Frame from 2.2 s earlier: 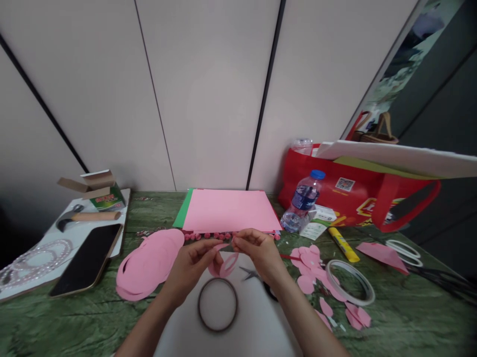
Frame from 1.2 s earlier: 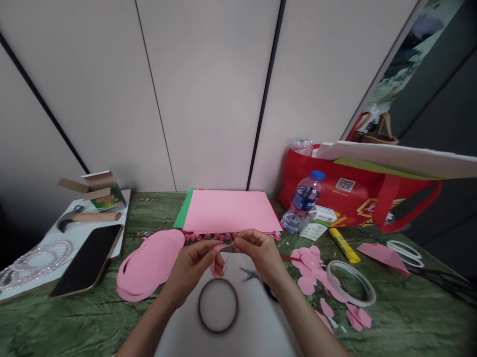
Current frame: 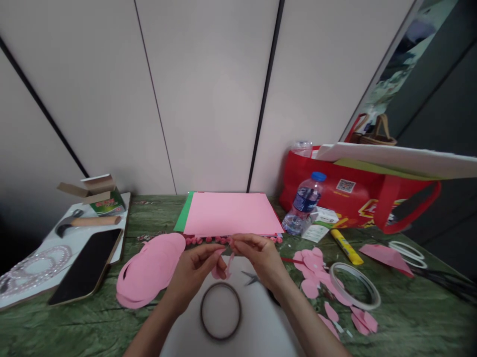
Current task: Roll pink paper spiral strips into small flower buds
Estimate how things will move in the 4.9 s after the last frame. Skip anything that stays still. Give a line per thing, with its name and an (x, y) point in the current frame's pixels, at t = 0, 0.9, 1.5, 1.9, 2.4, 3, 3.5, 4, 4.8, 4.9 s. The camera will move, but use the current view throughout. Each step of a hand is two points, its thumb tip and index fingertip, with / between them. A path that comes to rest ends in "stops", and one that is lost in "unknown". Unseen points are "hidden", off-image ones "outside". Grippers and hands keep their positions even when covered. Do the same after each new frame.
pink paper spiral strip: (227, 260) (224, 254) (225, 252) (228, 259) (228, 262) (224, 262) (228, 269) (220, 275) (219, 268) (221, 268)
left hand: (223, 253)/(228, 251) (223, 252)/(227, 249) (223, 253)/(229, 243) (226, 257)/(230, 247) (222, 254)/(227, 251) (217, 250)/(224, 252) (223, 255)/(229, 259) (225, 261)/(227, 264) (227, 264)/(227, 258) (229, 265)/(229, 259)
right hand: (237, 244)/(235, 239) (238, 244)/(235, 240) (238, 244)/(235, 240) (238, 244)/(239, 241) (241, 241)/(240, 237) (240, 242)/(235, 236) (235, 249)/(236, 245) stops

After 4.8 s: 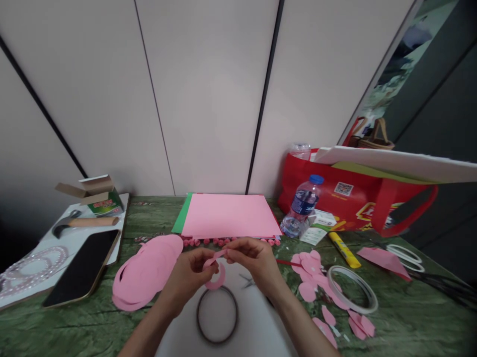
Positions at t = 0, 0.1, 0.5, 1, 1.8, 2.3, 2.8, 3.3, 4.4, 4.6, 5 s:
pink paper spiral strip: (215, 270) (218, 270) (214, 269) (220, 276) (225, 274) (229, 269) (231, 269) (234, 272) (220, 263) (225, 257) (224, 258)
left hand: (224, 266)/(224, 260) (226, 267)/(226, 261) (223, 266)/(224, 255) (226, 275)/(226, 262) (226, 264)/(229, 270) (227, 265)/(228, 282) (229, 267)/(232, 283) (229, 268)/(235, 289) (218, 252)/(222, 258) (220, 253)/(222, 259) (231, 269)/(228, 281)
right hand: (228, 253)/(228, 248) (229, 253)/(230, 248) (230, 252)/(231, 246) (229, 253)/(232, 248) (229, 255)/(233, 249) (228, 257)/(233, 252) (227, 257)/(226, 253) (224, 271)/(230, 259) (226, 258)/(224, 254) (226, 255)/(230, 243) (225, 255)/(232, 239)

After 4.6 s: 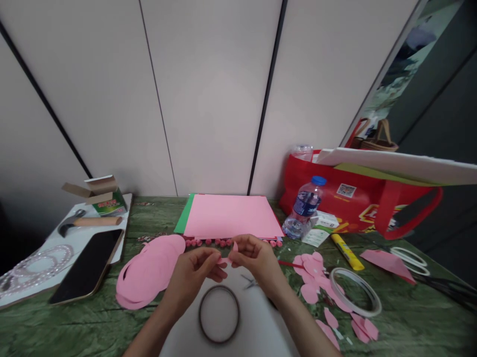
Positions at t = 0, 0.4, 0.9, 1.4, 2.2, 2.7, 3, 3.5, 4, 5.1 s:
pink paper spiral strip: (227, 257) (226, 258) (223, 268) (209, 255) (220, 256) (220, 260) (221, 259) (223, 261) (223, 258) (221, 257)
left hand: (223, 253)/(224, 259) (233, 269)/(231, 281) (232, 279)/(236, 291) (211, 246)/(213, 253) (220, 252)/(221, 253) (221, 254)/(224, 261) (223, 257)/(226, 262) (223, 260)/(226, 258) (222, 259)/(226, 254) (219, 257)/(222, 252)
right hand: (229, 255)/(233, 243) (228, 255)/(235, 240) (220, 271)/(220, 250) (212, 267)/(211, 269) (224, 251)/(222, 254) (223, 255)/(217, 255) (226, 256)/(220, 260) (227, 258)/(222, 262) (228, 258)/(221, 259) (227, 259)/(220, 257)

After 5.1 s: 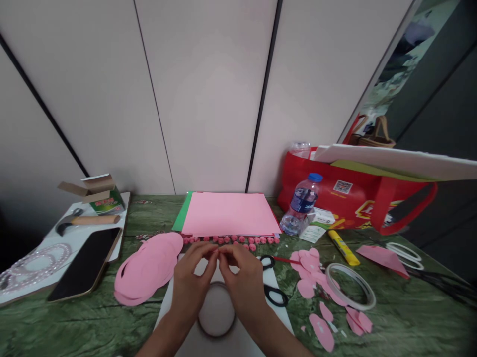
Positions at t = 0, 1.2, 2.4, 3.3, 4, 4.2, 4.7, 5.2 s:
right hand: (224, 256)/(216, 255) (219, 253)/(220, 251) (221, 250)/(215, 252) (223, 246)/(221, 254) (223, 256)/(215, 254) (226, 258)/(217, 257) (224, 259)/(217, 259) (220, 256)/(219, 258)

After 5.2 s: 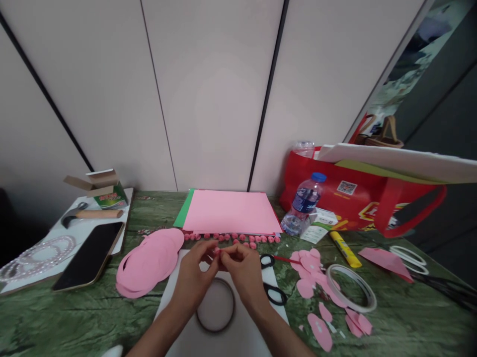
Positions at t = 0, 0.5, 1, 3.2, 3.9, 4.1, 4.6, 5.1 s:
pink paper spiral strip: (218, 252) (213, 251) (215, 250) (196, 236) (201, 246) (202, 246) (200, 247) (203, 256)
thin roll of double-sided tape: (215, 304) (215, 304) (215, 304) (190, 280) (188, 291) (189, 292) (187, 293) (181, 302)
black-handled scissors: (264, 279) (264, 279) (264, 279) (259, 280) (221, 254) (207, 282) (228, 277) (220, 284)
left hand: (218, 256)/(221, 245) (217, 252)/(219, 247) (220, 251)/(222, 244) (194, 239)/(199, 230) (201, 248)/(205, 240) (202, 248)/(205, 243) (201, 249)/(204, 243) (203, 255)/(209, 252)
right hand: (220, 253)/(218, 254) (217, 257)/(214, 259) (218, 253)/(217, 257) (273, 280)/(257, 275) (214, 277)/(215, 245) (203, 304)/(195, 264) (216, 316)/(215, 258) (227, 297)/(208, 280)

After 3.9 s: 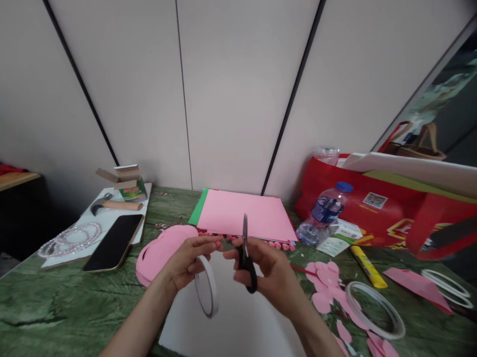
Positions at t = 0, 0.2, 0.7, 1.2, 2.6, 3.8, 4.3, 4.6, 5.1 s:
pink paper spiral strip: (218, 244) (219, 244) (218, 245) (221, 254) (224, 265) (225, 268) (218, 253) (225, 249) (229, 254)
thin roll of double-sided tape: (206, 287) (206, 287) (204, 288) (199, 296) (200, 305) (203, 307) (201, 299) stops
black-handled scissors: (245, 255) (232, 281) (252, 278) (239, 284) (238, 302) (246, 281) (258, 287) stops
left hand: (219, 246)/(222, 239) (220, 246)/(222, 242) (219, 247)/(221, 241) (221, 254)/(226, 251) (226, 265)/(230, 262) (227, 272)/(230, 272) (221, 254)/(224, 252) (227, 249)/(230, 245) (232, 253)/(236, 253)
right hand: (235, 276)/(235, 245) (223, 301)/(217, 262) (238, 315)/(236, 258) (244, 298)/(226, 279) (241, 323)/(223, 301) (252, 290)/(235, 277) (274, 283)/(256, 279) (248, 270)/(243, 268) (246, 272)/(244, 275)

